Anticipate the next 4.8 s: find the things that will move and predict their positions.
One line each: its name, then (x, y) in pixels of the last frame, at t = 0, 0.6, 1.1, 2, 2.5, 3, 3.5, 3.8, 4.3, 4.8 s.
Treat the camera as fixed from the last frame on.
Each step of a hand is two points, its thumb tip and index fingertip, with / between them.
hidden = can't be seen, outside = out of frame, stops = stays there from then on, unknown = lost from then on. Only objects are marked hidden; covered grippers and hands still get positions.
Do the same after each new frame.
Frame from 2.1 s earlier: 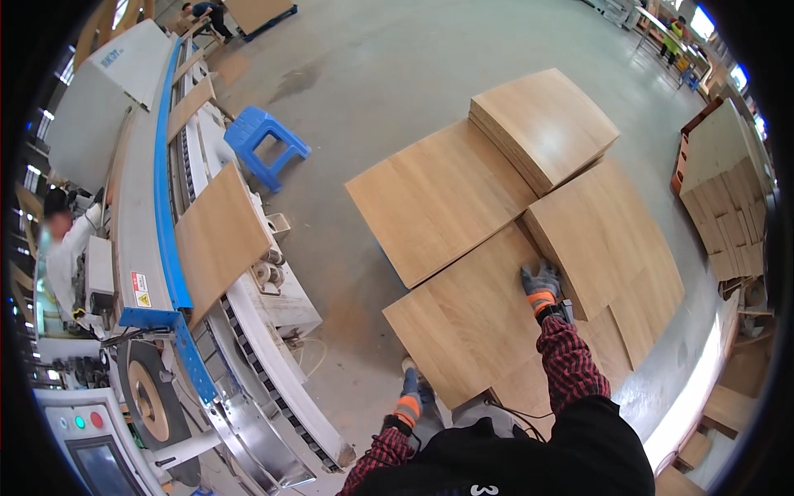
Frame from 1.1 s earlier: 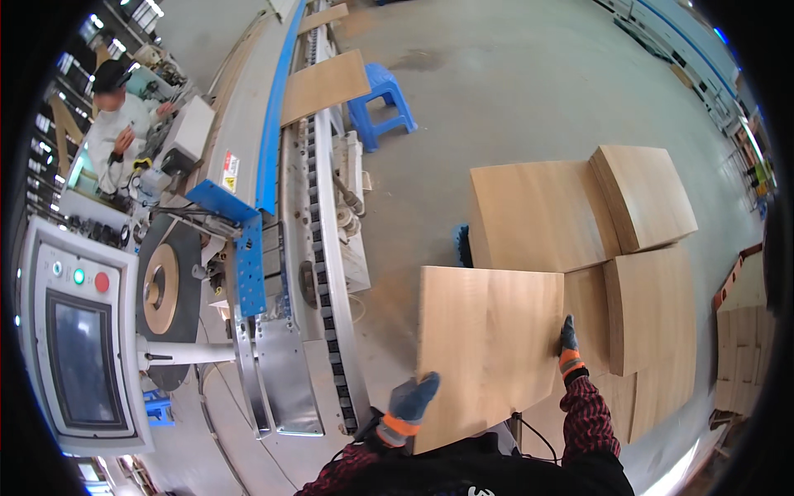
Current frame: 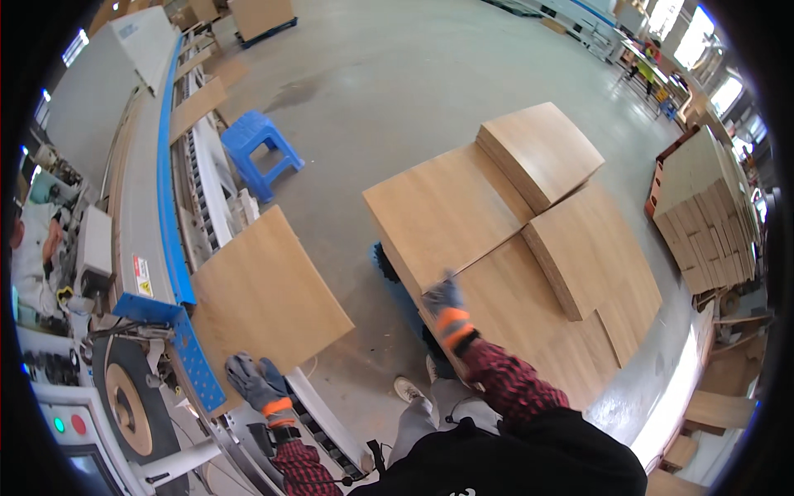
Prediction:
wooden panel: (267, 304) (178, 86) stops
wooden panel: (581, 246) (579, 243) (568, 257) (437, 360) (269, 395) (261, 292) (196, 60) stops
wooden panel: hidden hidden hidden (542, 310) (542, 310) (542, 310) (534, 310) (494, 330) (319, 413) (271, 359)
left hand: (263, 363)/(241, 356) (296, 300)/(283, 290) (538, 303)/(516, 293) (357, 415)/(358, 415) (320, 433)/(289, 429) (255, 348)/(231, 345) (469, 355)/(462, 350) (434, 358)/(421, 371) (341, 462)/(309, 462) (296, 402)/(266, 396)
right hand: (448, 270)/(448, 291) (596, 297)/(579, 295) (578, 326)/(559, 319) (524, 360)/(522, 372) (377, 373)/(382, 369) (381, 291)/(385, 289) (584, 309)/(600, 316) (562, 338)/(567, 348) (421, 352)/(422, 360) (348, 325)/(345, 325)

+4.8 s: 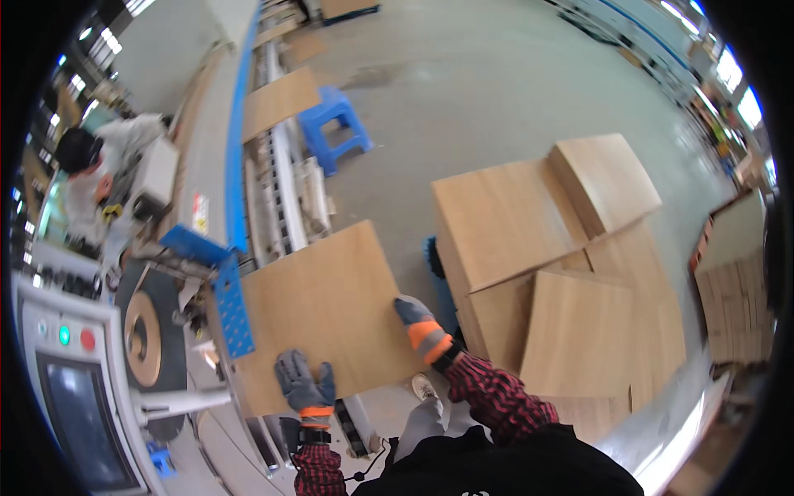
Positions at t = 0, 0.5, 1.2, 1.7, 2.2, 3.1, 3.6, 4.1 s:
wooden panel: (323, 316) (363, 278) (301, 27) stops
wooden panel: (579, 335) (579, 335) (568, 328) (494, 344) (326, 358) (326, 265) (320, 41) (320, 41)
wooden panel: hidden hidden hidden (584, 337) (584, 337) (584, 337) (577, 335) (539, 339)
left hand: (325, 367)/(297, 354) (303, 327)/(278, 316) (500, 353)/(495, 356) (409, 371)/(392, 374) (348, 423)/(317, 409) (308, 327)/(281, 316) (485, 354)/(484, 357) (478, 364)/(473, 377)
right hand: (397, 305)/(393, 305) (397, 270)/(395, 269) (616, 355)/(624, 366) (542, 361)/(540, 376) (399, 349)/(411, 356) (450, 282)/(445, 288) (619, 347)/(634, 360) (594, 364)/(600, 376)

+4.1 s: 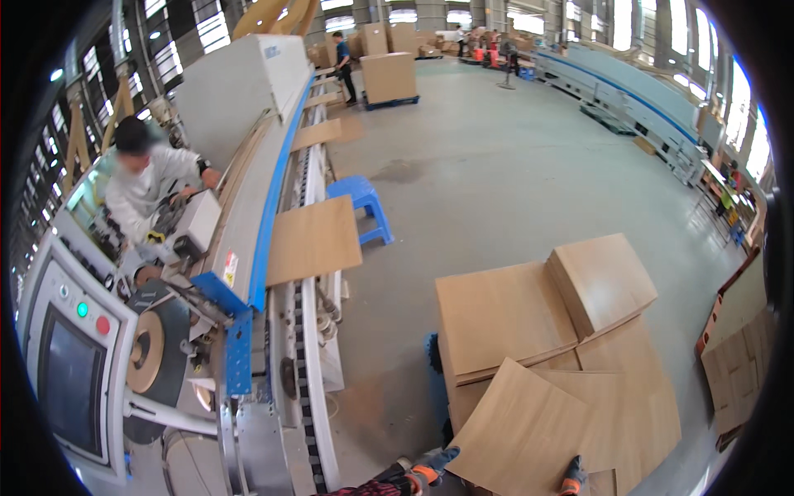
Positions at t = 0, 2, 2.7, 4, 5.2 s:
wooden panel: (521, 430) (336, 126) stops
wooden panel: (595, 409) (565, 424) (474, 434) (325, 348) (330, 156)
wooden panel: hidden hidden (577, 423) (577, 423) (537, 447)
left hand: (457, 448)/(451, 460) (443, 430)/(443, 427) (392, 459)/(385, 469) (301, 393)/(284, 378) (464, 446)/(453, 452)
right hand: (577, 456)/(584, 467) (606, 450)/(622, 458) (536, 458)/(533, 474) (396, 376)/(393, 384) (572, 486)/outside

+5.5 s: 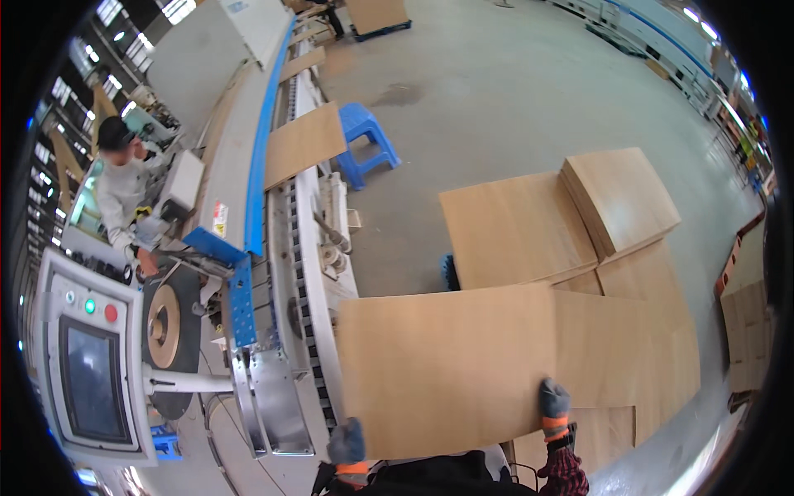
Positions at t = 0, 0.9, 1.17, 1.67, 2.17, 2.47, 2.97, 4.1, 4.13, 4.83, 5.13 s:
wooden panel: (447, 370) (322, 297) (315, 264) (294, 73) stops
wooden panel: (593, 347) (593, 347) (593, 347) (581, 358) (543, 377) (445, 374) (311, 358) (286, 99) stops
wooden panel: (515, 229) (515, 229) (515, 229) (515, 229) (515, 229) (515, 229) (515, 229) (501, 251) (502, 254) (494, 298) (442, 319)
left hand: (347, 424)/(351, 434) (315, 359)/(300, 343) (301, 321)/(286, 307) (462, 392)/(453, 385) (476, 386)/(461, 392) (364, 437)/(358, 440) (334, 418)/(313, 404) (294, 269)/(284, 263) (300, 269)/(291, 262) (470, 367)/(467, 370) (412, 351)/(418, 355)
right hand: (545, 382)/(540, 395) (396, 303)/(401, 312) (539, 345)/(546, 332) (636, 374)/(635, 391) (587, 438)/(587, 434) (552, 397)/(549, 401) (414, 355)/(417, 361) (476, 206)/(493, 214) (476, 211)/(493, 219) (559, 274)/(577, 268) (538, 285)/(549, 299)

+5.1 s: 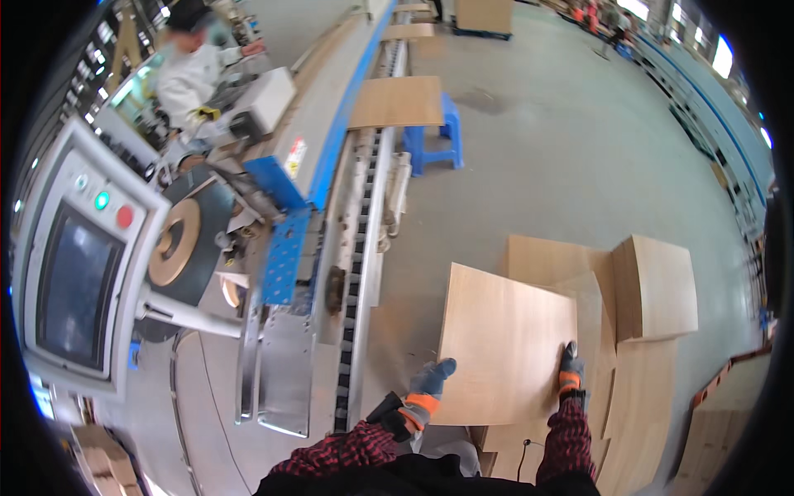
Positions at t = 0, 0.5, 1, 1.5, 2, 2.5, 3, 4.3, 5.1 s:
wooden panel: (506, 350) (323, 370) (330, 267) (341, 106) stops
wooden panel: (586, 329) (586, 329) (586, 329) (524, 346) (510, 350) (353, 360) (344, 302) (458, 37) (458, 37)
wooden panel: hidden hidden hidden hidden (544, 343) (544, 343) (544, 343) (538, 341) (438, 365)
left hand: (448, 364)/(448, 368) (352, 415)/(331, 396) (360, 342)/(334, 321) (406, 314)/(389, 294) (436, 375)/(423, 382) (342, 421)/(314, 403) (351, 356)/(331, 339) (480, 379)/(474, 374) (359, 376)/(356, 384)
right hand: (572, 342)/(572, 356) (471, 364)/(470, 372) (447, 290)/(442, 297) (582, 357)/(598, 365) (563, 377)/(558, 395) (459, 378)/(453, 392) (448, 325)/(440, 337) (589, 339)/(610, 341) (517, 372)/(517, 387)

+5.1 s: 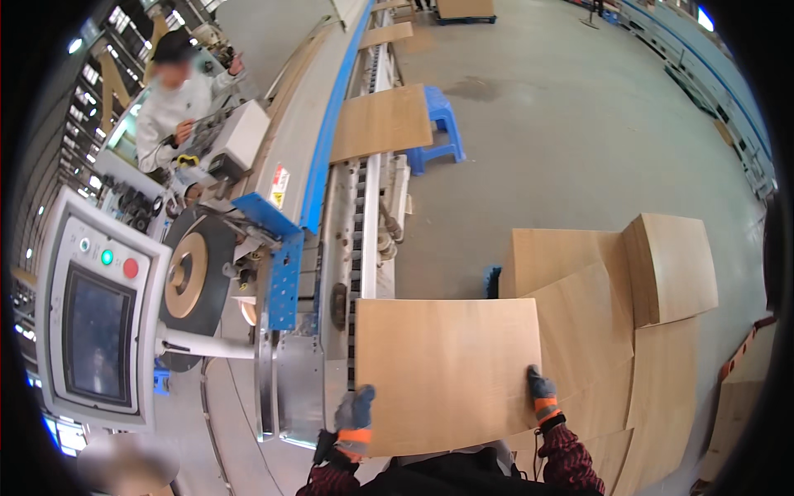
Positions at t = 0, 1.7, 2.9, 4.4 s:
wooden panel: (447, 372) (544, 64) stops
wooden panel: (574, 332) (552, 335) (383, 314) (437, 170)
stack of wooden panels: (672, 267) (672, 267) (672, 267) (671, 305)
left hand: (367, 391)/(367, 398) (489, 367)/(480, 369) (349, 369)/(327, 350) (574, 300)/(567, 284)
right hand: (530, 369)/(532, 383) (605, 335)/(622, 338) (444, 332)/(439, 346) (693, 358)/(696, 349)

